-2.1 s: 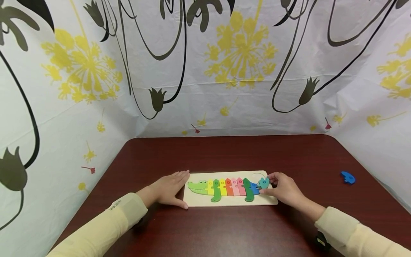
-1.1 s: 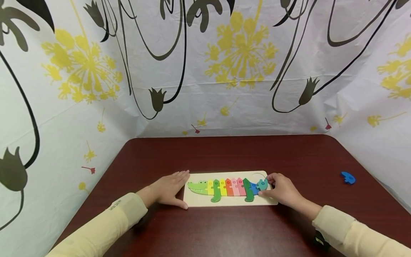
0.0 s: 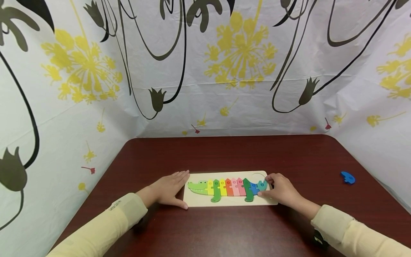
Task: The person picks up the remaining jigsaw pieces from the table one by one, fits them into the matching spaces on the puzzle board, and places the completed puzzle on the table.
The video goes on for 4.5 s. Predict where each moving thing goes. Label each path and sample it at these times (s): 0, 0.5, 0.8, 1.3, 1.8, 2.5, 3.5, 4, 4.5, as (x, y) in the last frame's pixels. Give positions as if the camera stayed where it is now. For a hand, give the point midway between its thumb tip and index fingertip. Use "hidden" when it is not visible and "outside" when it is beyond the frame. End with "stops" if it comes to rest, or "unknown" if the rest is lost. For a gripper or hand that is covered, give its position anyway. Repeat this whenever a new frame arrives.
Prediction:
right hand: (266, 188) (266, 188) (266, 186) (268, 181) (279, 174) (316, 165) (352, 169) (354, 174) (352, 177)

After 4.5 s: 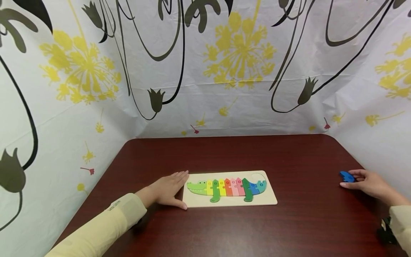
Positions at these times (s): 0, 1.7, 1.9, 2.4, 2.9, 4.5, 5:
blue crocodile tail jigsaw piece: (347, 176) (349, 176) (348, 175) (341, 171) (329, 166) (291, 165) (280, 166)
right hand: (351, 177) (353, 176) (353, 176) (344, 173) (332, 168) (294, 166) (283, 167)

